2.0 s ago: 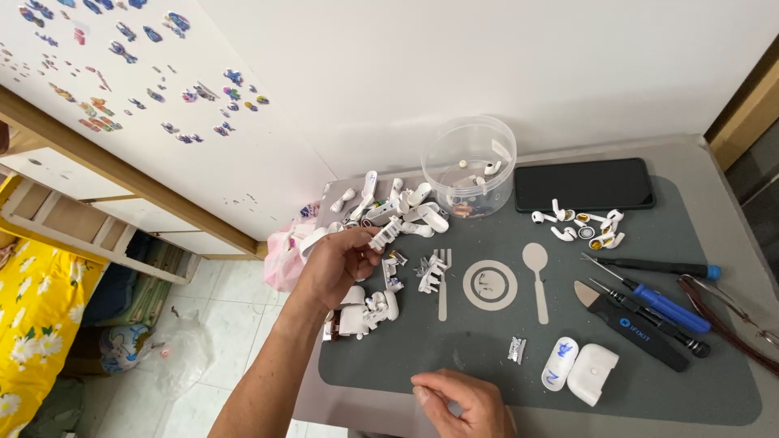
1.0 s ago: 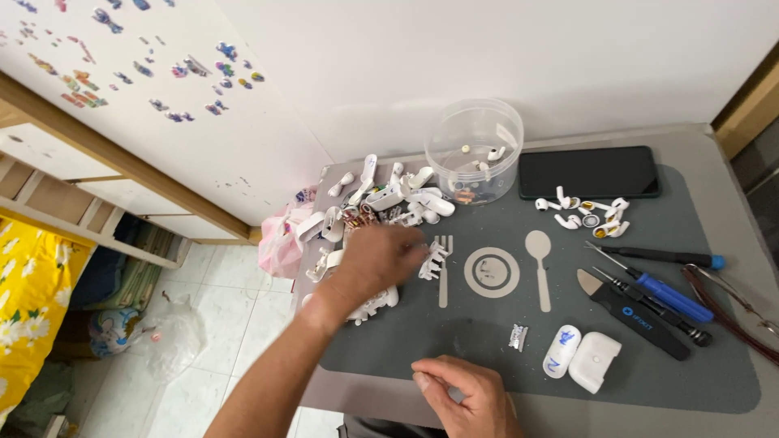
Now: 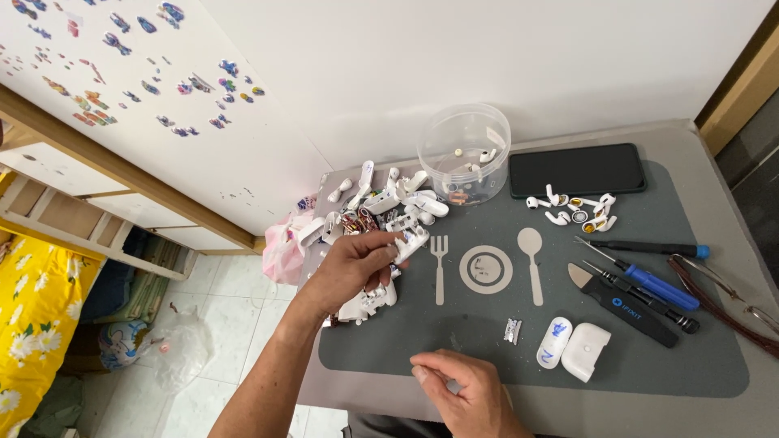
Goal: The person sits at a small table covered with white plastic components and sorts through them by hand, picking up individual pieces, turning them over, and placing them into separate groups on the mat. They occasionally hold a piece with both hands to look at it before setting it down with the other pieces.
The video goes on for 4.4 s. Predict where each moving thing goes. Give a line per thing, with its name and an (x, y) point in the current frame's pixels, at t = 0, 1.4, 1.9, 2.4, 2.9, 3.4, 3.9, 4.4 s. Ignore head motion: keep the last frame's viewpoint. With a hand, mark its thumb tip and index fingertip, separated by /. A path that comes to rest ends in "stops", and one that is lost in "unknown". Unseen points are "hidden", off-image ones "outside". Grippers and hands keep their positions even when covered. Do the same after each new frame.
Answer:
white molded case insert: (410, 243) (410, 223) stops
white part with battery: hidden (386, 257) (399, 248) (413, 245) stops
white notched plastic bracket: (367, 302) (367, 302) (367, 302) (373, 313) (379, 324) (395, 314) stops
left hand: (391, 251)/(408, 245) (375, 263)/(379, 240) (380, 249)/(384, 235) (376, 307)/(380, 278) (379, 335)/(365, 312) (327, 348)/(313, 328) (333, 342)/(329, 330) (338, 336)/(316, 318)
right hand: (422, 378)/(416, 369) (421, 377)/(414, 368) (423, 373)/(417, 361) (423, 373)/(418, 361) (426, 371)/(421, 358) (431, 369)/(426, 355) (435, 366)/(429, 352) (437, 361)/(430, 345)

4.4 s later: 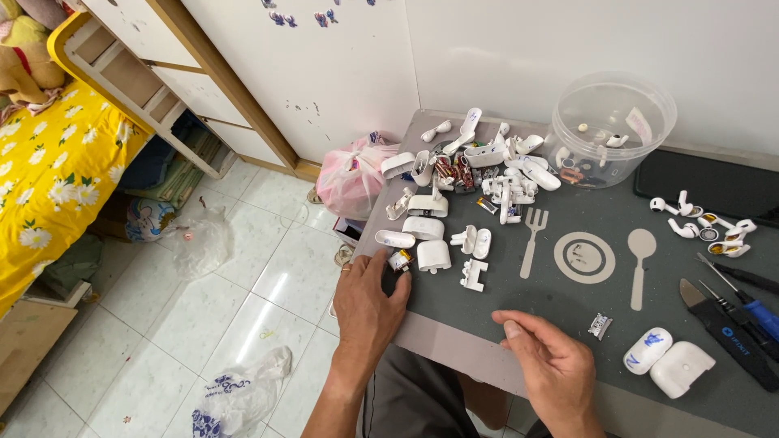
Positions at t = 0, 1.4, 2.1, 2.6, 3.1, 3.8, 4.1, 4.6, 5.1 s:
battery with yellow tape: (399, 259) (420, 292) stops
shallow white oval lid: (394, 238) (398, 243) (399, 244) (403, 269) stops
deep white oval lid: (424, 227) (424, 227) (424, 227) (429, 222) (428, 233) (404, 224) (399, 227) stops
wide white charging case shell: (682, 369) (682, 369) (682, 369) (682, 369) (682, 369) (682, 369) (682, 369) (699, 369) (754, 403)
left hand: (405, 276)/(385, 252) (398, 259)/(395, 239) (400, 255)/(392, 235) (416, 225)/(411, 217) (408, 240)/(407, 228) (391, 234)/(389, 222) (386, 234)/(385, 224) stops
right hand: (510, 334)/(504, 316) (510, 337)/(505, 320) (506, 336)/(502, 318) (506, 335)/(501, 319) (507, 338)/(501, 321) (506, 339)/(498, 327) (654, 400)/(699, 368) (697, 401)/(716, 359) (743, 403)/(778, 384)

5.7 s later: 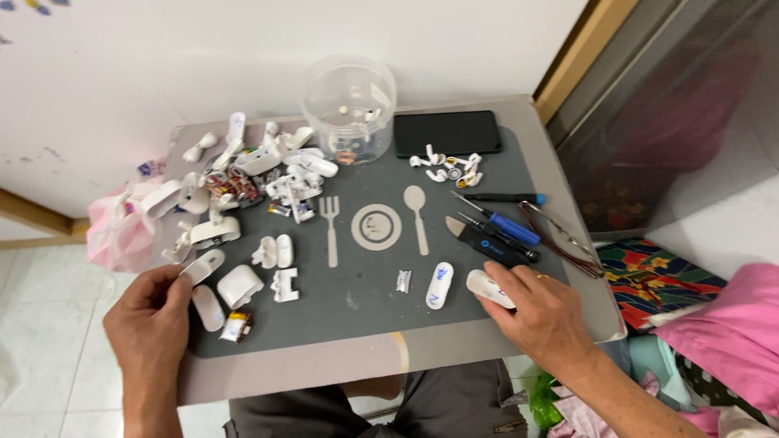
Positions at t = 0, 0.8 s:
right hand: (488, 294)/(489, 262) (495, 298)/(506, 265)

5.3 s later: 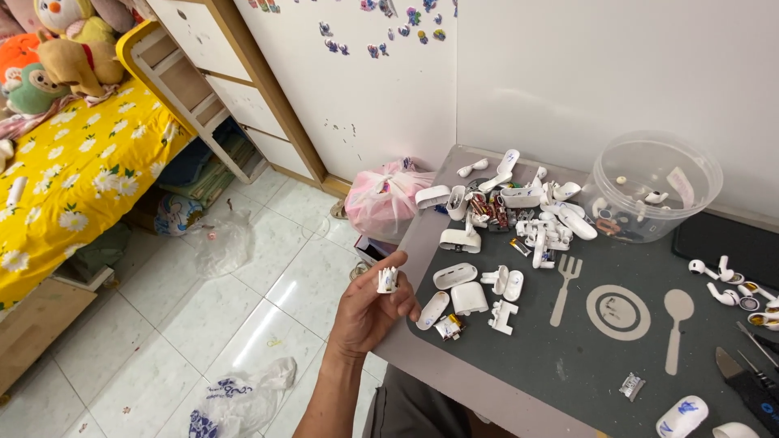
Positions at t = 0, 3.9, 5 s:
small white insert with circuitry: (387, 281) hidden (426, 263)
white case shell with hinge cutout: (458, 202) (529, 261) (546, 325)
left hand: (379, 278)/(401, 250) (502, 265)/(509, 250) (522, 313)/(535, 298)

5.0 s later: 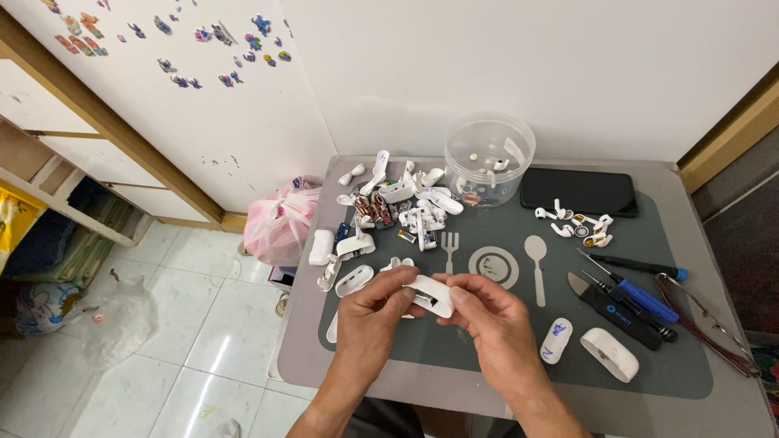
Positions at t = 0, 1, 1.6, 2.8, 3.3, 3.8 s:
white case shell with hinge cutout: (428, 294) (443, 284) (430, 301) (397, 231) stops
white earbud shell: hidden hidden hidden (355, 190) (342, 202) (338, 203)
left hand: (409, 291)/(418, 274) (399, 292)/(420, 281) (417, 291)/(419, 284) (332, 195)/(342, 181) (319, 197)/(327, 184) (318, 196)/(326, 186)
right hand: (456, 297)/(445, 282) (471, 293)/(462, 279) (455, 304)/(434, 294) unknown

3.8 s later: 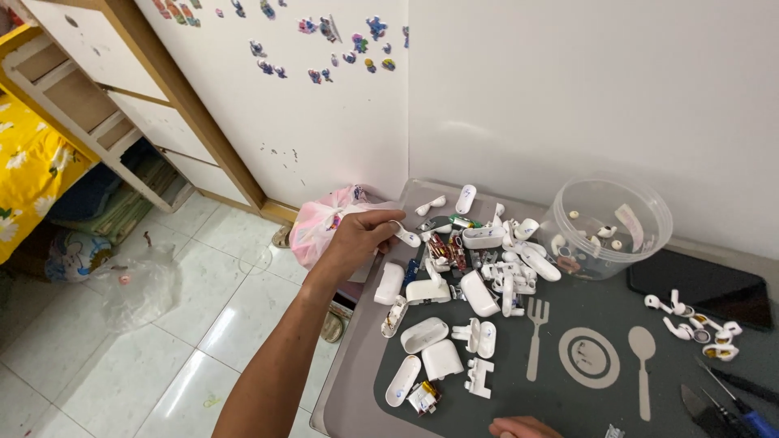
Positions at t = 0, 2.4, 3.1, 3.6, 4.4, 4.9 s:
white earbud shell: (407, 235) (580, 387) stops
small metal hinge piece: hidden hidden hidden (455, 225) (449, 254) (444, 271)
right hand: (504, 435)/(496, 424) outside/(481, 430) (478, 437)/(472, 425) (471, 436)/(467, 422) (472, 433)/(467, 422) (482, 429)/(474, 420)

